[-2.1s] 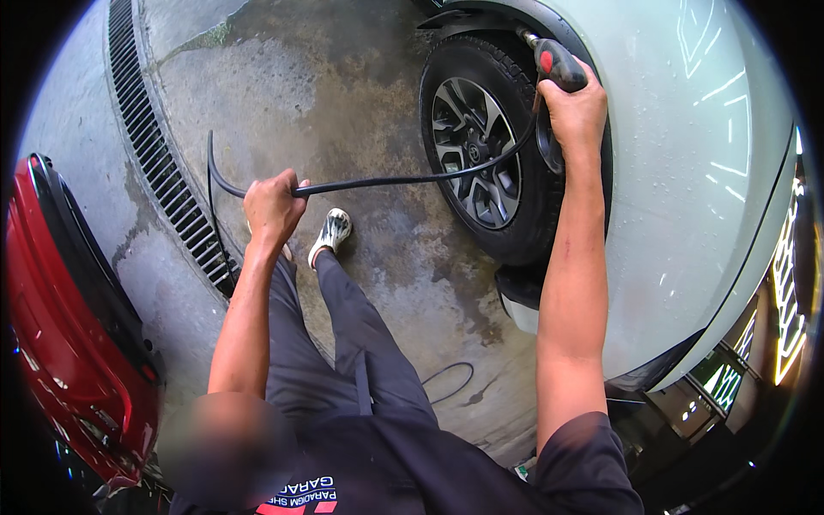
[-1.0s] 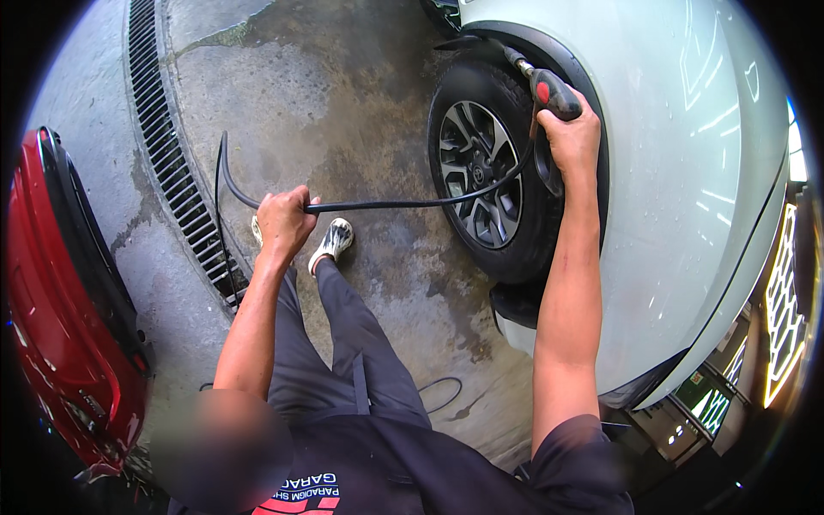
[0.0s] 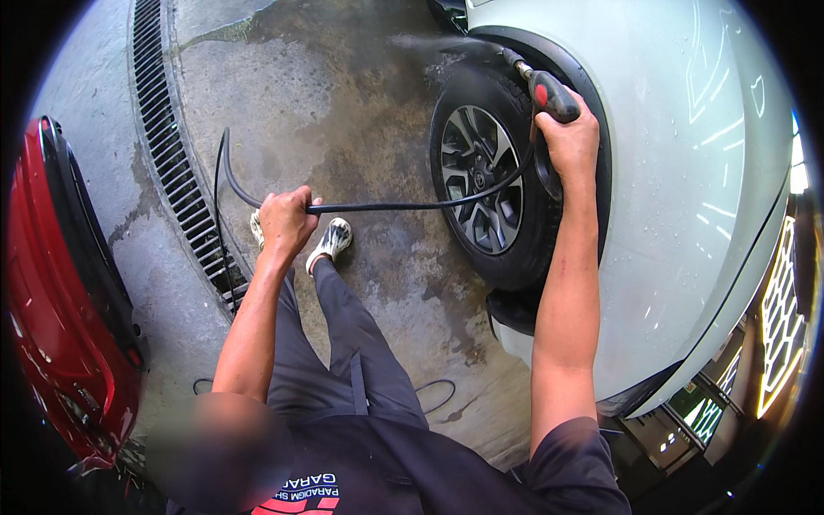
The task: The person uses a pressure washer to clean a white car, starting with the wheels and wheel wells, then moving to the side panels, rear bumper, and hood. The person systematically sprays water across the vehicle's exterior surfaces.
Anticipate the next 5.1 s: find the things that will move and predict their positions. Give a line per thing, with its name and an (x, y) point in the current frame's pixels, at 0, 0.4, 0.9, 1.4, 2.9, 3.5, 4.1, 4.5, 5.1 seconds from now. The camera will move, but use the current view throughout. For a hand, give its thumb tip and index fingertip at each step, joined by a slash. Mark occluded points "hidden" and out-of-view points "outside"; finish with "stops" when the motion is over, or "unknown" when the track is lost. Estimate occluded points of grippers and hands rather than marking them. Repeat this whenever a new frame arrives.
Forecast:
black and red pressure washer spray gun: (548, 97) (551, 116) (564, 127) (566, 112) (504, 17) (472, 5) outside outside (446, 377)
black pressure washer hose: (368, 207) (371, 200) (375, 198) (373, 197) (373, 205) (357, 157) (351, 146) (344, 140) (259, 263)
left hand: (320, 200)/(303, 208) (320, 195)/(300, 203) (320, 190)/(304, 195) (319, 190)/(300, 195) (337, 194)/(320, 200) (333, 153)/(318, 157) (326, 145)/(311, 148) (311, 141)/(301, 140) (232, 192)/(220, 185)
right hand: (546, 114)/(559, 89) (543, 131)/(559, 111) (552, 140)/(568, 125) (556, 125)/(566, 121) (510, 32)/(516, 13) (471, 13)/(484, 3) (459, 9)/outside (459, 10)/outside (401, 413)/(481, 396)

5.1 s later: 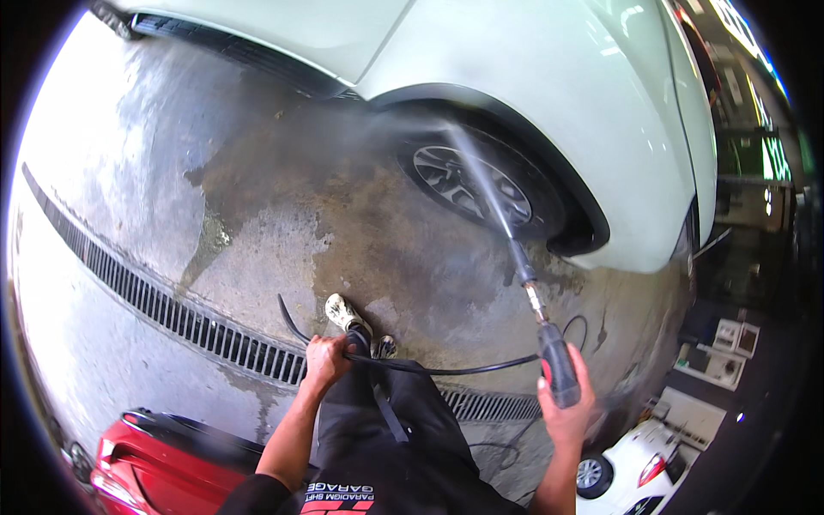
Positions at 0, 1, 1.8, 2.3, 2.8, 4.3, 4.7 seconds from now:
black and red pressure washer spray gun: (551, 345) (512, 441) (523, 243) (516, 179) (463, 162) hidden hidden
black pressure washer hose: (406, 368) (379, 411) (407, 270) (375, 180) (425, 205) (414, 202) (411, 197)
left hand: (351, 347)/(341, 350) (342, 403)/(327, 405) (356, 263)/(344, 258) (497, 224)/(495, 197) (472, 172)/(467, 170) (407, 102)/(399, 97) (413, 98)/(405, 91)
right hand: (544, 377)/(573, 341) (497, 462)/(529, 444) (513, 273)/(537, 243) (503, 170)/(533, 171) (505, 176)/(497, 183) (589, 217)/(587, 183) (578, 230)/(588, 192)

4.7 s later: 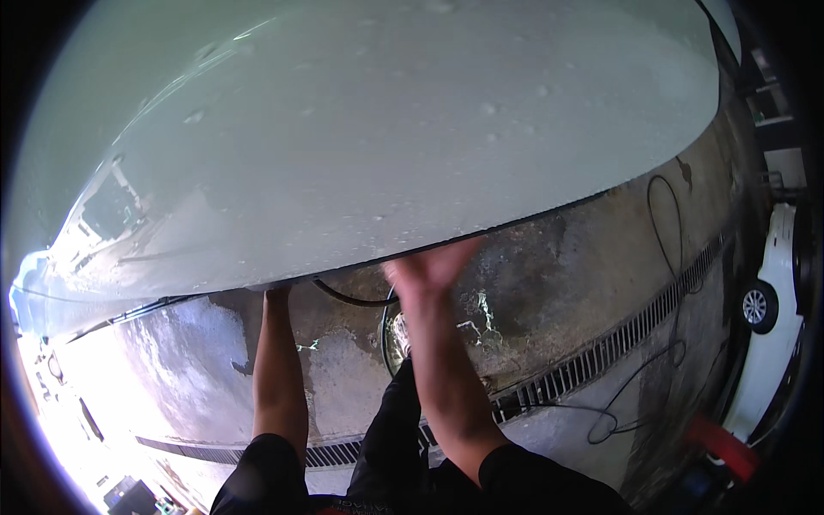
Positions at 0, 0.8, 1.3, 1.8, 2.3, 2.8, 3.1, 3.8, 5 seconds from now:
black and red pressure washer spray gun: hidden hidden hidden hidden hidden (381, 262) (515, 275) outside (120, 433)
black pressure washer hose: (368, 303) (367, 303) (377, 301) (381, 297) (404, 278) (442, 290) (408, 363) (526, 412) (310, 506)
left hand: (274, 234)/(267, 226) (280, 232)/(271, 224) (281, 228)/(272, 219) (280, 229)/(271, 219) (284, 224)/(274, 213) (380, 247)/(367, 245) (475, 323)/(470, 313) (493, 440)/(486, 437) outside
right hand: (551, 218)/(511, 168) (537, 235)/(503, 171) (584, 212)/(543, 148) (588, 200)/(540, 151) (620, 181)/(590, 153) (581, 208)/(572, 210) (526, 333)/(542, 278) outside (130, 446)/(112, 423)

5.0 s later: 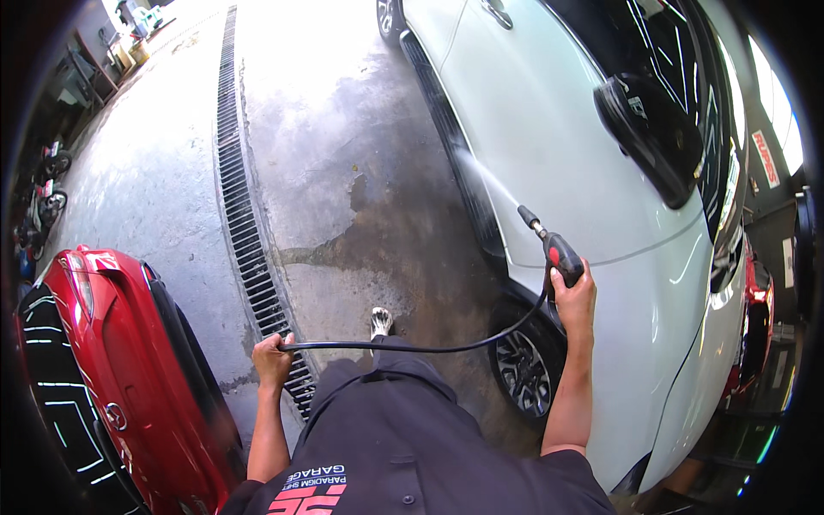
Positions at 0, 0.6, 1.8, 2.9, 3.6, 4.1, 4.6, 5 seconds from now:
black and red pressure washer spray gun: (558, 254) (490, 83) outside outside outside outside outside outside
black pressure washer hose: (367, 345) (350, 217) outside outside outside outside outside outside
left hand: (291, 335)/(279, 352) (278, 223)/(268, 239) outside outside outside outside outside outside
right hand: (557, 269)/(570, 257) (491, 93)/(502, 86) outside outside outside outside outside outside

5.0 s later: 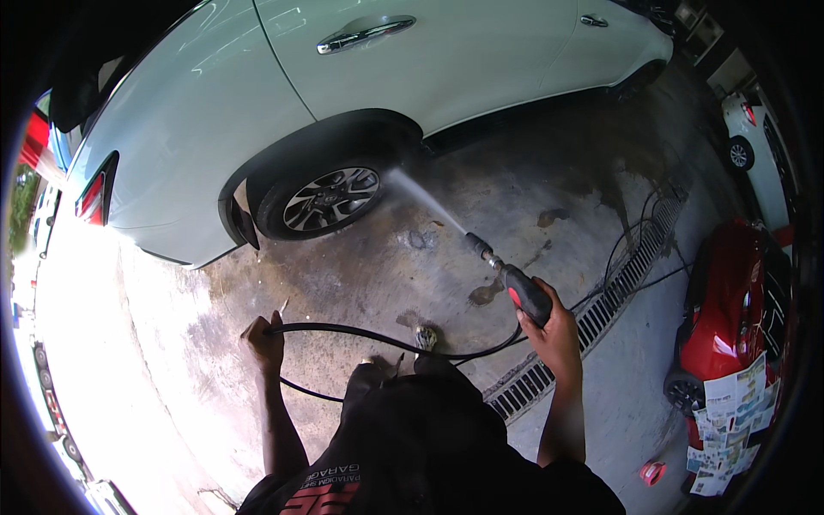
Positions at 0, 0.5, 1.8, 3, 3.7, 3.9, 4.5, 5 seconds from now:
black and red pressure washer spray gun: (521, 290) (495, 254) (365, 351) (342, 238) (260, 214) (234, 221) (211, 252) (223, 275)
black pressure washer hose: (368, 333) (359, 326) (319, 382) (341, 330) (321, 317) (308, 318) (289, 320) (294, 334)
left hand: (277, 316)/(267, 336) (273, 329)/(267, 351) (259, 380)/(257, 395) (291, 350)/(281, 357) (277, 350)/(271, 362) (271, 355)/(267, 368) (267, 358)/(267, 366) (270, 369)/(268, 379)
right hand: (521, 314)/(537, 279) (495, 280)/(507, 245) (383, 380)/(378, 341) (370, 255)/(343, 222) (275, 222)/(257, 201) (248, 227)/(235, 206) (220, 256)/(208, 239) (234, 282)/(220, 262)

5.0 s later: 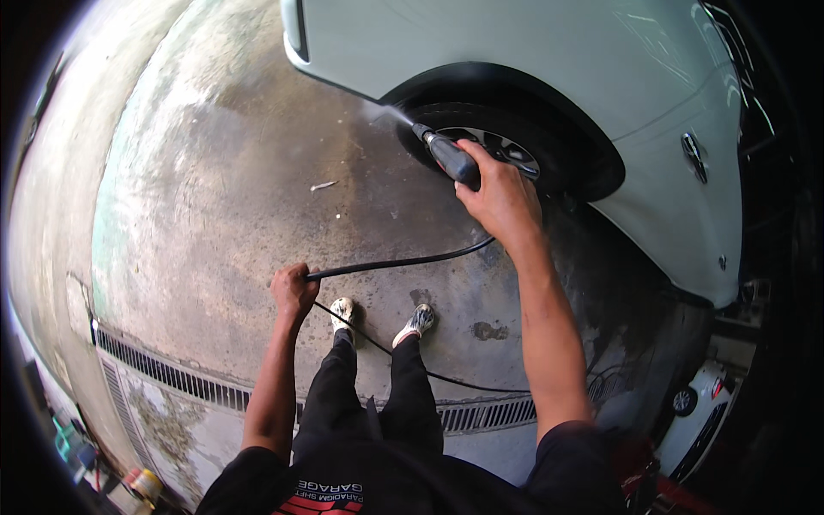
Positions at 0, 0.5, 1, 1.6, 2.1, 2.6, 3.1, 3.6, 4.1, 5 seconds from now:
black and red pressure washer spray gun: (448, 156) (596, 288) (590, 287) (611, 247) (549, 167) (556, 222) (508, 252) (497, 274) (496, 281) (494, 289)
black pressure washer hose: (386, 263) (430, 270) (429, 257) (467, 210) (431, 196) (427, 198) (414, 202) (429, 259) stops
left hand: (315, 272)/(303, 282) (349, 249)/(331, 259) (348, 235)/(328, 245) (388, 187)/(370, 199) (370, 199)/(357, 210) (360, 204)/(348, 215) (353, 194)/(344, 200) (495, 238)/(498, 225) (526, 243)/(521, 242) (524, 245)/(525, 246)
right hand: (461, 184)/(464, 140) (574, 300)/(607, 292) (570, 296)/(602, 291) (608, 248)/(608, 252) (541, 174)/(553, 165) (543, 225)/(557, 220) (496, 262)/(521, 256) (479, 282)/(506, 283) (478, 288)/(502, 290) (477, 296)/(500, 297)

